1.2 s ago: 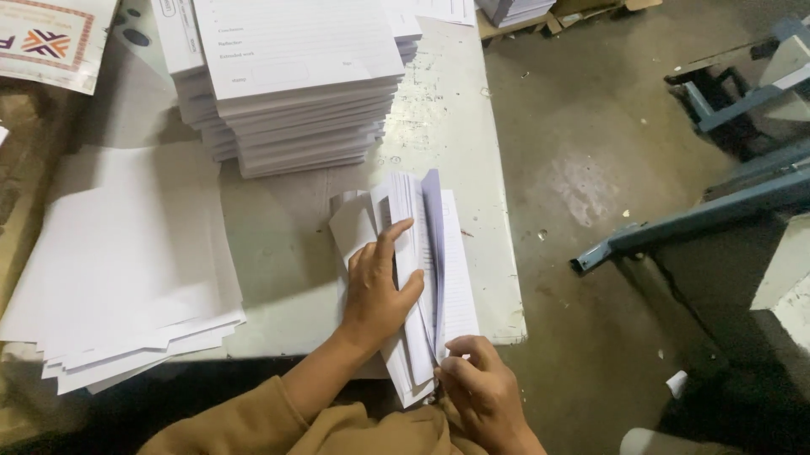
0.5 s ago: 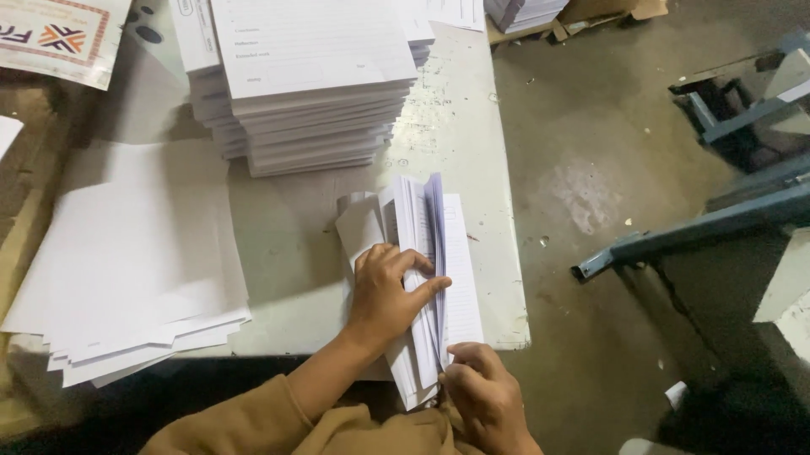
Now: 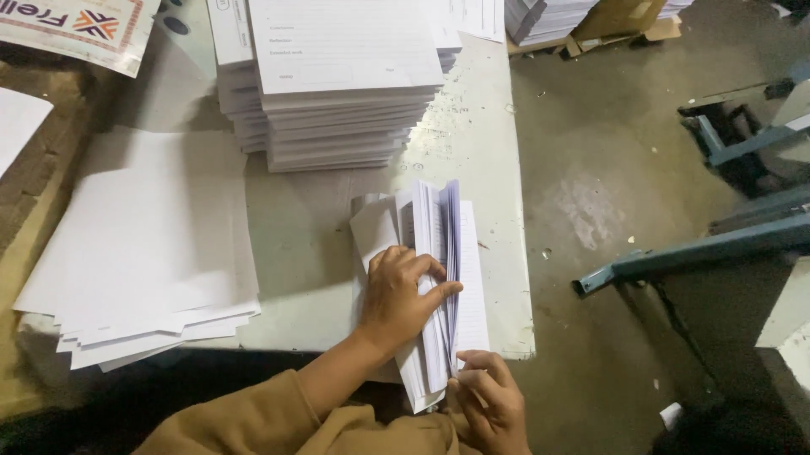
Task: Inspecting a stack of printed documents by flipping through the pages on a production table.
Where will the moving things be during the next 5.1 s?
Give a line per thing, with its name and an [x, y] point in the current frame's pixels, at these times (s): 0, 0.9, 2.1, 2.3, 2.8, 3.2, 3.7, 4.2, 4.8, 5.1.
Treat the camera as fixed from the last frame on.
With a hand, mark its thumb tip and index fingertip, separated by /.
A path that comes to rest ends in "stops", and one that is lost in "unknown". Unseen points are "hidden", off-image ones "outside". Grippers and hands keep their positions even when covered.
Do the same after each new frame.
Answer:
left hand: [460, 289]/[438, 282] [445, 279]/[431, 283] [460, 298]/[437, 284] [459, 297]/[436, 286] [453, 294]/[434, 284] [449, 290]/[427, 285] [429, 283]/[443, 268] [433, 281]/[446, 281] [469, 306]/[439, 290] [465, 305]/[438, 290]
right hand: [456, 383]/[459, 390] [474, 374]/[466, 379] [462, 378]/[464, 384] [462, 379]/[462, 385] [465, 378]/[463, 383] [461, 384]/[458, 386] [482, 369]/[490, 373] [480, 361]/[494, 379] [457, 376]/[474, 395] [460, 372]/[474, 394]

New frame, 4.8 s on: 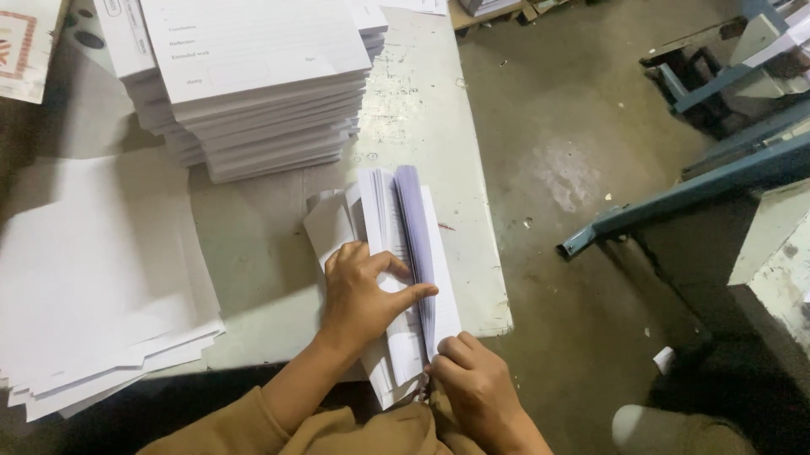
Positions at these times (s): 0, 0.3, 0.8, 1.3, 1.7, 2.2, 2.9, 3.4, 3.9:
left hand: [433, 293]/[403, 281] [430, 293]/[402, 282] [429, 294]/[399, 282] [425, 292]/[399, 282] [424, 291]/[398, 281] [405, 282]/[392, 285] [417, 284]/[403, 275] [426, 291]/[400, 281] [424, 290]/[399, 282]
right hand: [427, 366]/[446, 382] [430, 361]/[447, 381] [428, 360]/[443, 379] [427, 359]/[445, 383] [427, 359]/[445, 381] [438, 354]/[451, 371] [431, 359]/[447, 380] stops

